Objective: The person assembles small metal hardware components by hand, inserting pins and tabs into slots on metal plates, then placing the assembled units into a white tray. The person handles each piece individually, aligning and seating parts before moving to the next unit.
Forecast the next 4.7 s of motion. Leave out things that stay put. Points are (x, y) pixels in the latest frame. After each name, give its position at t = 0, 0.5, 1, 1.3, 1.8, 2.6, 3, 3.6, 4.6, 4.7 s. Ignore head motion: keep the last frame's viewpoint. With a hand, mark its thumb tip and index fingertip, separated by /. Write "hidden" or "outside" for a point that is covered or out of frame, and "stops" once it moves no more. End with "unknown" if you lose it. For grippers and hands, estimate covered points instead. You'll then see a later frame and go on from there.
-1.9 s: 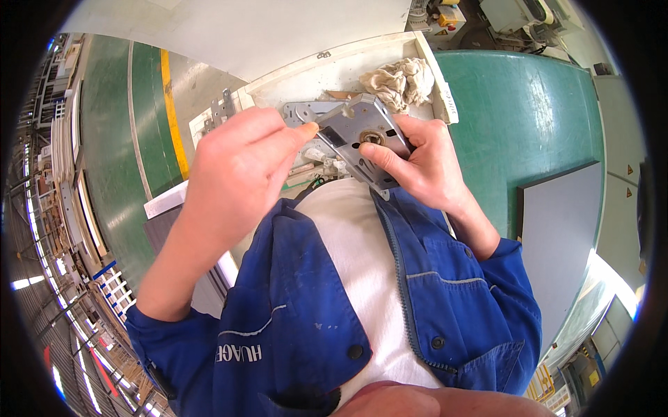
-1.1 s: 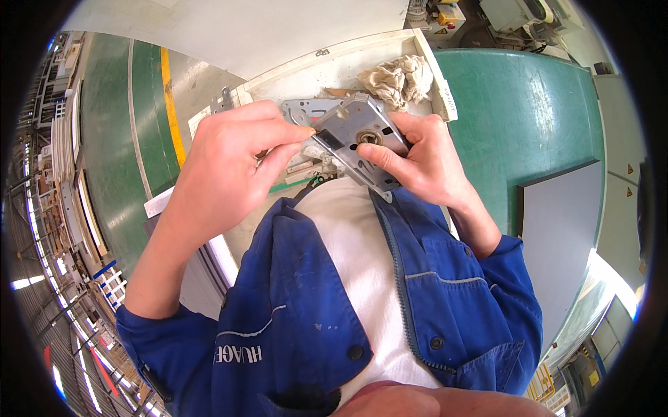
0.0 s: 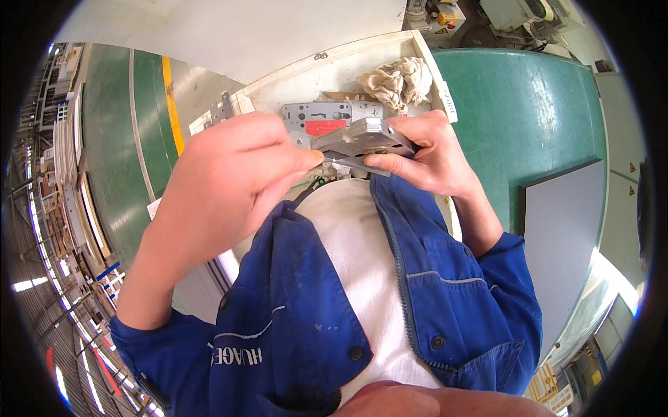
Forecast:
dark steel mortise lock body: (361, 141) (350, 150) (336, 152) (341, 154) (357, 147) (361, 111) (366, 126) (380, 124) (373, 118) (373, 117)
thin dark metal strip tool: (324, 160) (292, 200) (298, 187) (295, 203) (309, 205) (312, 154) (302, 169) (309, 164) (322, 123) (322, 123)
left hand: (292, 176)/(306, 161) (285, 196)/(285, 185) (284, 189)/(288, 178) (292, 205)/(290, 193) (309, 208)/(312, 198) (307, 163)/(309, 151) (296, 173)/(301, 162) (291, 165)/(296, 151) (298, 146)/(312, 123) (298, 145)/(311, 122)
right hand: (373, 163)/(371, 141) (366, 150)/(355, 133) (362, 161)/(345, 145) (361, 162)/(347, 154) (370, 169)/(352, 171) (412, 93)/(349, 47) (398, 132)/(353, 61) (444, 88)/(395, 63) (413, 90)/(394, 72) (411, 91)/(394, 71)

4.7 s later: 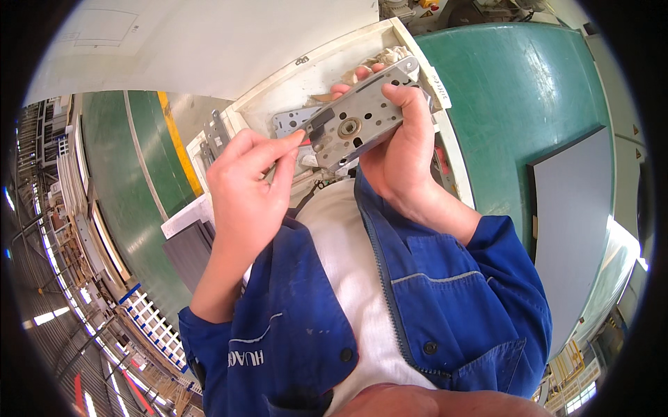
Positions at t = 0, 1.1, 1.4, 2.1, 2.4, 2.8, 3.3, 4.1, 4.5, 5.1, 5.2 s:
dark steel mortise lock body: (358, 117) (349, 120) (347, 123) (343, 136) (372, 114) (370, 117) (357, 111) (374, 104) (367, 102) (391, 99) (407, 96)
thin dark metal strip tool: (307, 131) (307, 138) (306, 142) (311, 160) (316, 149) (320, 148) (316, 138) (320, 127) (321, 131) (333, 115) (344, 110)
left hand: (287, 156)/(296, 132) (290, 153)/(299, 135) (288, 158)/(298, 138) (295, 187)/(304, 163) (295, 179)/(308, 152) (294, 180)/(313, 155) (304, 157)/(314, 139) (308, 146)/(318, 127) (304, 151)/(319, 131) (325, 131)/(331, 107) (328, 142)/(342, 113)
right hand: (392, 84)/(373, 66) (370, 97)/(353, 68) (369, 101)/(351, 68) (365, 102)/(342, 85) (407, 83)/(382, 65) (404, 89)/(380, 72) (377, 90)/(366, 77) (394, 86)/(377, 68) (380, 84)/(375, 69) (418, 80)/(394, 53) (438, 78)/(413, 50)

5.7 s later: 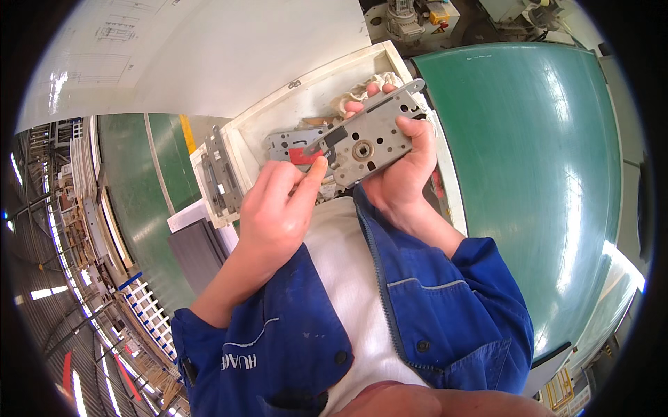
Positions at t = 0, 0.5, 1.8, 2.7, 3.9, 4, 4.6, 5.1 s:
dark steel mortise lock body: (372, 138) (366, 142) (362, 145) (317, 171) hidden hidden hidden hidden
thin dark metal strip tool: (326, 156) (316, 155) (321, 164) (260, 182) (216, 182) (230, 179) (210, 183) (211, 199)
light silver mortise lock body with yellowish tape: hidden hidden hidden (213, 179) (213, 179) (213, 179) (207, 184) (223, 189)
left hand: (305, 188)/(320, 163) (299, 172)/(312, 153) (302, 190)/(314, 167) (271, 178)/(271, 179) (223, 182)/(216, 182) (234, 180)/(228, 179) (215, 184)/(217, 188) (223, 201)/(236, 192)
right hand: (406, 118)/(384, 86) (396, 124)/(379, 91) (394, 120)/(373, 90) (317, 126)/(298, 124) (304, 164)/(300, 153) (305, 165)/(300, 153) (302, 163)/(298, 151) (260, 149)/(243, 142)

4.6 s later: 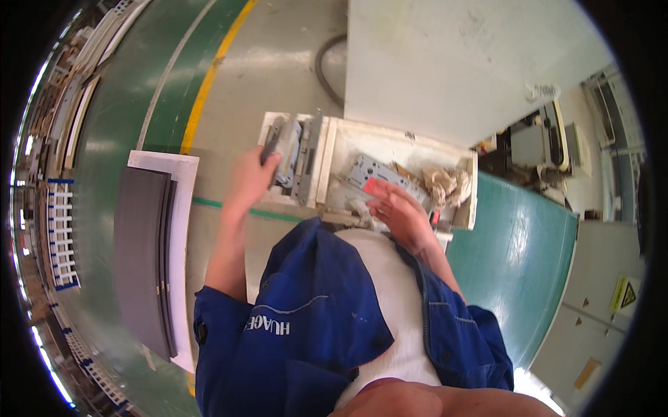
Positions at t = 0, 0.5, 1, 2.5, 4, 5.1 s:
thin dark metal strip tool: (268, 151) (316, 172) (368, 165) (339, 129) (392, 180) (401, 149)
light silver mortise lock body with yellowish tape: (289, 152) (400, 182) (449, 193) (454, 205) (471, 201) (477, 205)
left hand: (276, 156)/(268, 160) (334, 183)/(337, 183) (382, 171)/(381, 181) (375, 140)/(383, 103) (417, 185)/(417, 162) (406, 167)/(415, 160)
right hand: (393, 196)/(377, 182) (410, 171)/(375, 150) (454, 182)/(420, 152) (438, 217)/(426, 172) (446, 204)/(446, 176) (443, 209)/(446, 179)

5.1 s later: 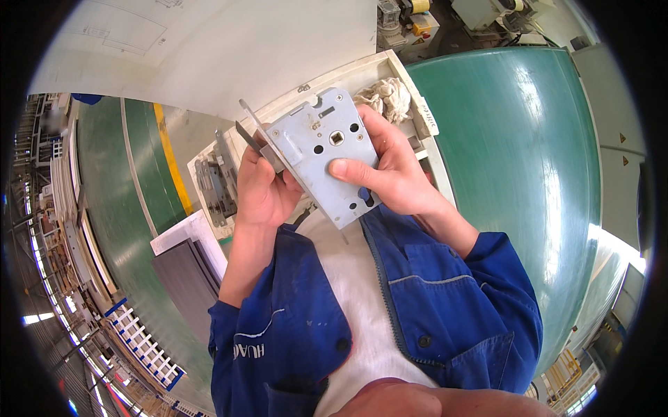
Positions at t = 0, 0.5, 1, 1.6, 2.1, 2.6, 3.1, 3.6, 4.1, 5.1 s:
thin dark metal strip tool: (250, 140) (255, 132) (258, 133) (239, 160) (231, 157) (234, 164) (243, 159) (248, 157) (246, 162) (242, 161)
light silver mortise lock body with yellowish tape: (326, 156) (319, 164) (310, 164) (329, 149) (320, 153) (317, 148) (317, 149) (321, 148) (327, 150) (320, 152)
left hand: (262, 155)/(283, 130) (268, 159)/(283, 140) (260, 160)/(285, 125) (277, 152)/(268, 128) (266, 152)/(261, 137) (271, 158)/(270, 144) (283, 156)/(278, 139) (287, 156)/(279, 138) (293, 154)/(278, 138) (270, 153)/(266, 136)
right hand: (332, 165)/(323, 125) (326, 178)/(322, 138) (325, 185)/(325, 147) (333, 158)/(337, 121) (330, 166)/(337, 128) (328, 169)/(340, 124) (323, 178)/(336, 126) (327, 178)/(339, 129) (333, 168)/(344, 131) (328, 175)/(339, 136)

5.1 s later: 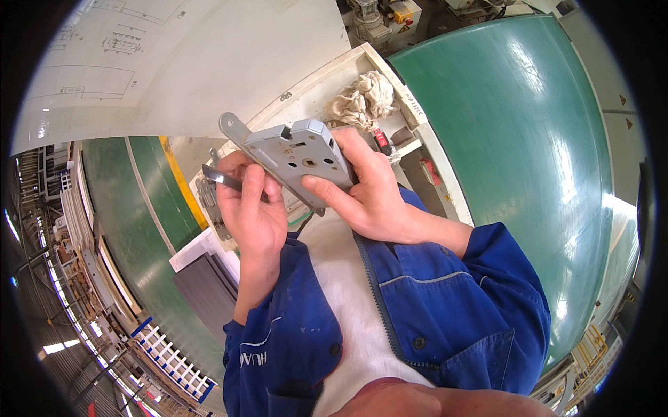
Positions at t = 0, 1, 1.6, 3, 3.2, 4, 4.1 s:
thin dark metal strip tool: (227, 180) (236, 175) (239, 169) (260, 147) (244, 163) hidden hidden
light silver mortise lock body with yellowish tape: (297, 161) (292, 161) (286, 159) (335, 153) (373, 138) (369, 115) (349, 122)
left hand: (251, 169)/(246, 153) (265, 165)/(259, 160) (262, 163)/(258, 153) (284, 150)/(279, 122) (254, 161)/(262, 148) (308, 120)/(298, 103) (307, 118)/(316, 102)
right hand: (308, 182)/(312, 143) (307, 181)/(303, 144) (313, 181)/(297, 150) (347, 137)/(319, 126) (380, 116)/(356, 127) (360, 107)/(355, 127) (344, 110)/(341, 134)

